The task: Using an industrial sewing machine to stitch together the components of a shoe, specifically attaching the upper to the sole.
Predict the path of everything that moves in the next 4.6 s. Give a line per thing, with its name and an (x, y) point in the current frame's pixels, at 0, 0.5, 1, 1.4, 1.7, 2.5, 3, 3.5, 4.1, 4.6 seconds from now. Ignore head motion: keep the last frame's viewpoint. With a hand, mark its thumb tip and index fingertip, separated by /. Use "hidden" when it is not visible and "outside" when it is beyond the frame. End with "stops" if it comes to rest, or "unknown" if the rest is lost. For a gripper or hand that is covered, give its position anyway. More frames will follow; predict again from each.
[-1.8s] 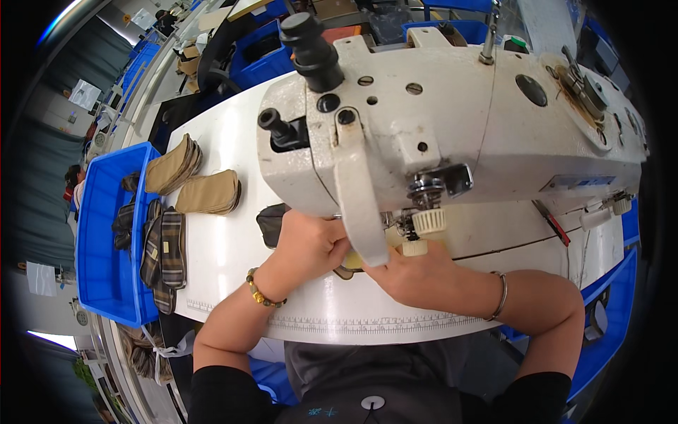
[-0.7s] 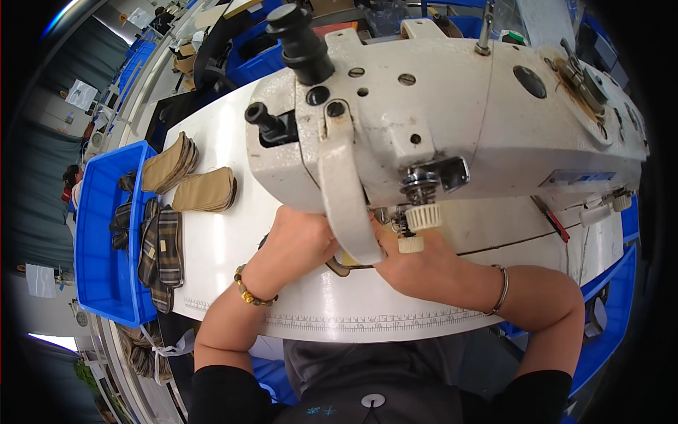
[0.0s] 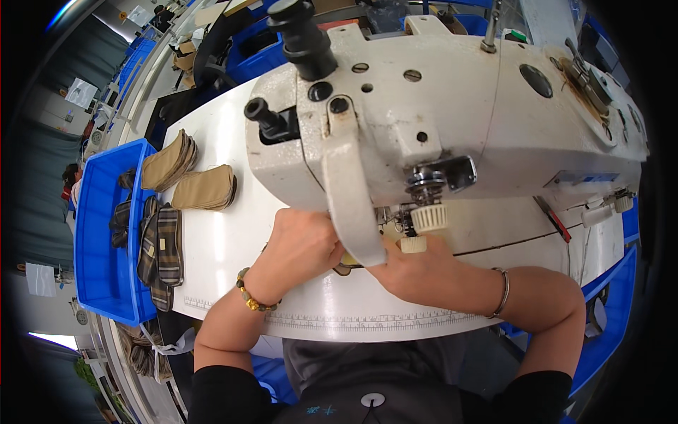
dark plaid pouch with tan lining sewn on: hidden hidden (317, 281) (326, 257) (340, 271) (341, 278) (346, 283) (350, 291) (361, 284) (365, 264)
left hand: (340, 235)/(346, 228) (343, 237)/(345, 231) (350, 232)/(344, 231) (330, 219)/(344, 204) (341, 240)/(349, 229) (359, 237)/(363, 228) (359, 234)/(359, 230) (356, 259)/(371, 245) (357, 269)/(371, 253) (356, 263)/(366, 251)
right hand: (383, 259)/(373, 243) (382, 261)/(372, 242) (383, 254)/(375, 236) (388, 252)/(375, 235) (387, 258)/(373, 239) (373, 292)/(378, 267) (384, 278)/(383, 270) (383, 288)/(385, 282) (392, 293)/(391, 274) (392, 293)/(395, 279)

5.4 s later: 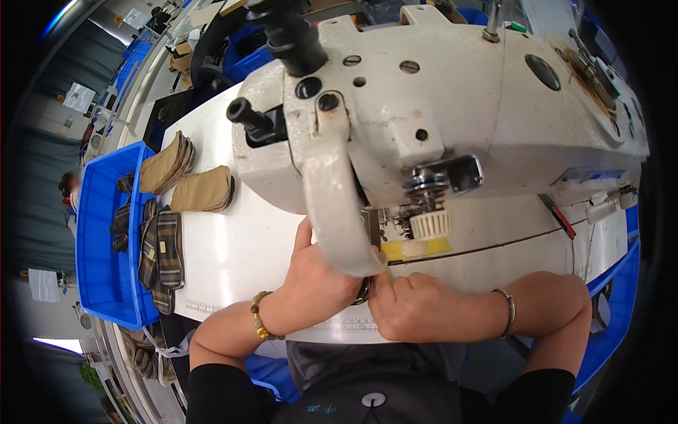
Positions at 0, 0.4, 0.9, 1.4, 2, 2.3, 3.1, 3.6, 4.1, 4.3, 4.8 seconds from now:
dark plaid pouch with tan lining sewn on: (368, 249) (363, 250) (367, 222) (368, 221) (364, 226) (365, 226) (350, 218) (342, 214) (349, 218) stops
left hand: (359, 267)/(367, 260) (359, 236)/(367, 231) (357, 269)/(370, 240) (348, 267)/(366, 247) (362, 266)/(369, 257) (366, 266)/(370, 259) (365, 229)/(354, 226) (342, 238)/(360, 224) (341, 243)/(358, 227) (345, 253)/(355, 223) (341, 235)/(348, 230)
right hand: (393, 297)/(394, 278) (394, 277)/(401, 271) (393, 272)/(398, 269) (390, 272)/(397, 267) (396, 285)/(401, 278) (394, 286)/(394, 277) (395, 263)/(390, 248) (393, 261)/(375, 230) (394, 258)/(376, 231) (395, 252)/(380, 231) (402, 255)/(407, 252)

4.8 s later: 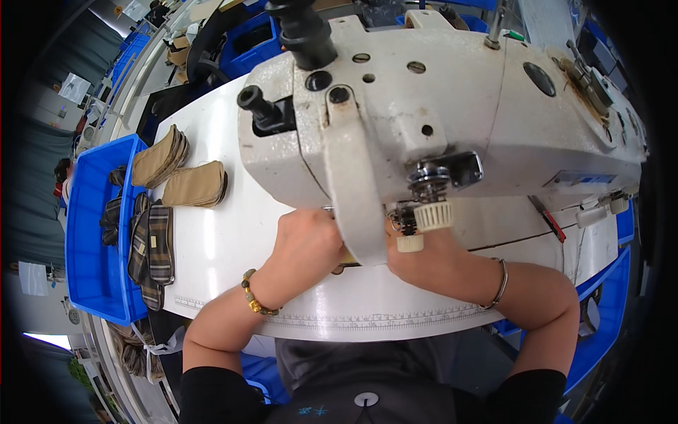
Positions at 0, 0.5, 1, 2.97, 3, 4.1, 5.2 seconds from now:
dark plaid pouch with tan lining sewn on: (345, 216) (349, 219) (353, 222) (276, 201) (276, 201) (269, 200) (305, 195)
left hand: (333, 233)/(341, 228) (335, 232)/(343, 218) (334, 227)/(346, 212) (341, 231)/(356, 216) (340, 231)/(355, 216) (343, 219)/(354, 201) (304, 218)/(300, 198)
right hand: (393, 254)/(399, 251) (385, 247)/(393, 242) (393, 239)/(396, 239) (390, 252)/(374, 231) (389, 253)/(373, 232) (387, 255)/(392, 251) (425, 289)/(398, 274)

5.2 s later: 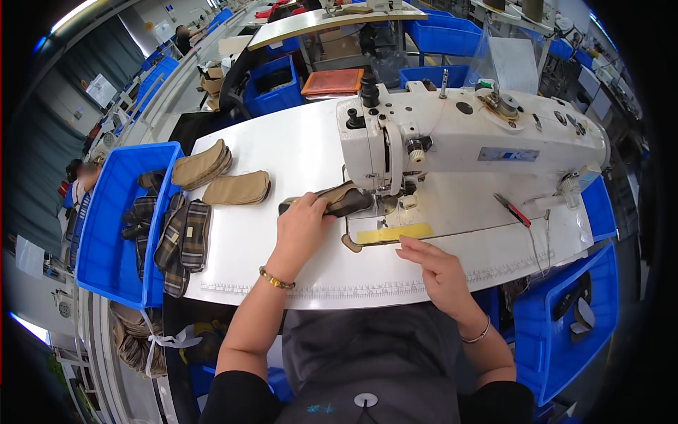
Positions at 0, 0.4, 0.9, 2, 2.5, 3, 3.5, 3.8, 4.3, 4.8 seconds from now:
dark plaid pouch with tan lining sewn on: (331, 201) (330, 266) (332, 271) (333, 272) (332, 275) (333, 274) (331, 273) (331, 273) (369, 276) (568, 258)
left hand: (328, 219)/(327, 204) (322, 283)/(328, 269) (321, 286)/(328, 274) (323, 287)/(330, 277) (323, 287)/(330, 280) (325, 286)/(331, 280) (324, 285)/(328, 279) (323, 286)/(328, 280) (355, 291)/(359, 280) (392, 299)/(392, 288)
right hand: (423, 267)/(401, 253) (419, 293)/(420, 240) (417, 299)/(423, 247) (420, 300)/(422, 254) (413, 295)/(421, 258) (441, 288)/(454, 289) (454, 284)/(463, 296) (453, 288)/(462, 298) (406, 282)/(408, 282) (577, 309)/(568, 301)

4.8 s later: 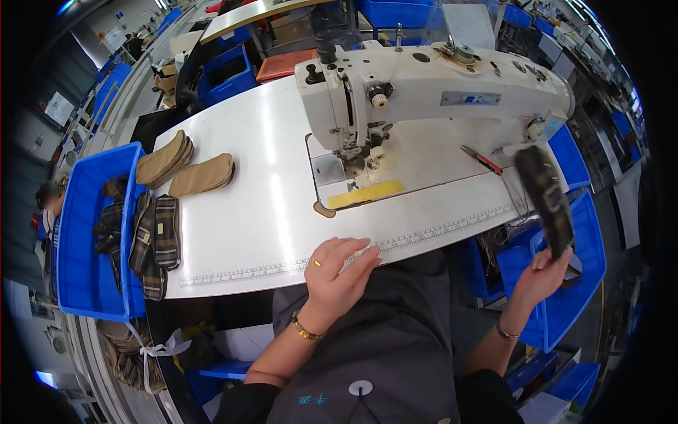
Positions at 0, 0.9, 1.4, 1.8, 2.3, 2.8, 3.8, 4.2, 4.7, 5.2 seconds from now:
tan oval fabric panel: (201, 175) (201, 175) (201, 175) (201, 175) (201, 176) (207, 178) (301, 205) stops
plaid zippered pouch upper with label: (165, 231) (165, 231) (165, 231) (165, 231) (165, 231) (165, 231) (151, 218) (238, 244) (345, 287) (337, 280)
left hand: (375, 261)/(374, 248) (383, 281)/(378, 230) (376, 268)/(376, 232) (373, 266)/(375, 230) (222, 176)/(216, 169) (230, 180)/(225, 183) (161, 223)/(155, 220) (237, 250)/(240, 231) (303, 289)/(330, 296) (327, 272)/(315, 275)
right hand: (564, 249)/(553, 243) (379, 220)/(373, 210) (378, 224)/(370, 218) (378, 219)/(370, 216) (379, 217)/(373, 213) (377, 217)/(372, 211) (342, 246)/(345, 215) (297, 301)/(288, 263) (352, 272)/(342, 255) (335, 288)/(338, 282)

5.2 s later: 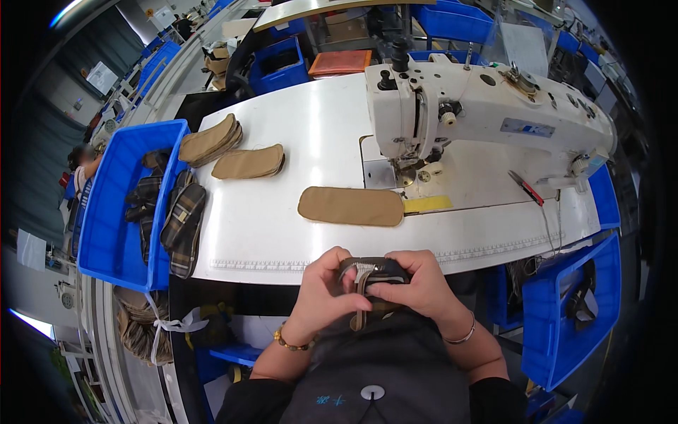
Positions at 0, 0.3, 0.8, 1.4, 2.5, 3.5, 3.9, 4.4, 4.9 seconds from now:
plaid zippered pouch upper with label: (374, 286) (382, 285) (386, 299) (378, 303) (378, 300) (370, 319) (349, 295) (336, 205) (340, 207)
left hand: (366, 277)/(353, 278) (372, 277)/(364, 269) (373, 279)/(382, 272) (385, 304)/(393, 295) (368, 279)/(383, 282) (349, 304)/(356, 301) (337, 273)/(343, 268) (378, 184)/(377, 183) (381, 187)/(380, 185)
right hand: (371, 294)/(374, 288) (386, 267)/(388, 276) (402, 244)/(391, 270) (384, 261)/(397, 290) (383, 264)/(388, 284) (356, 306)/(380, 313) (375, 276)/(393, 270) (397, 220)/(387, 206) (402, 227)/(396, 216)

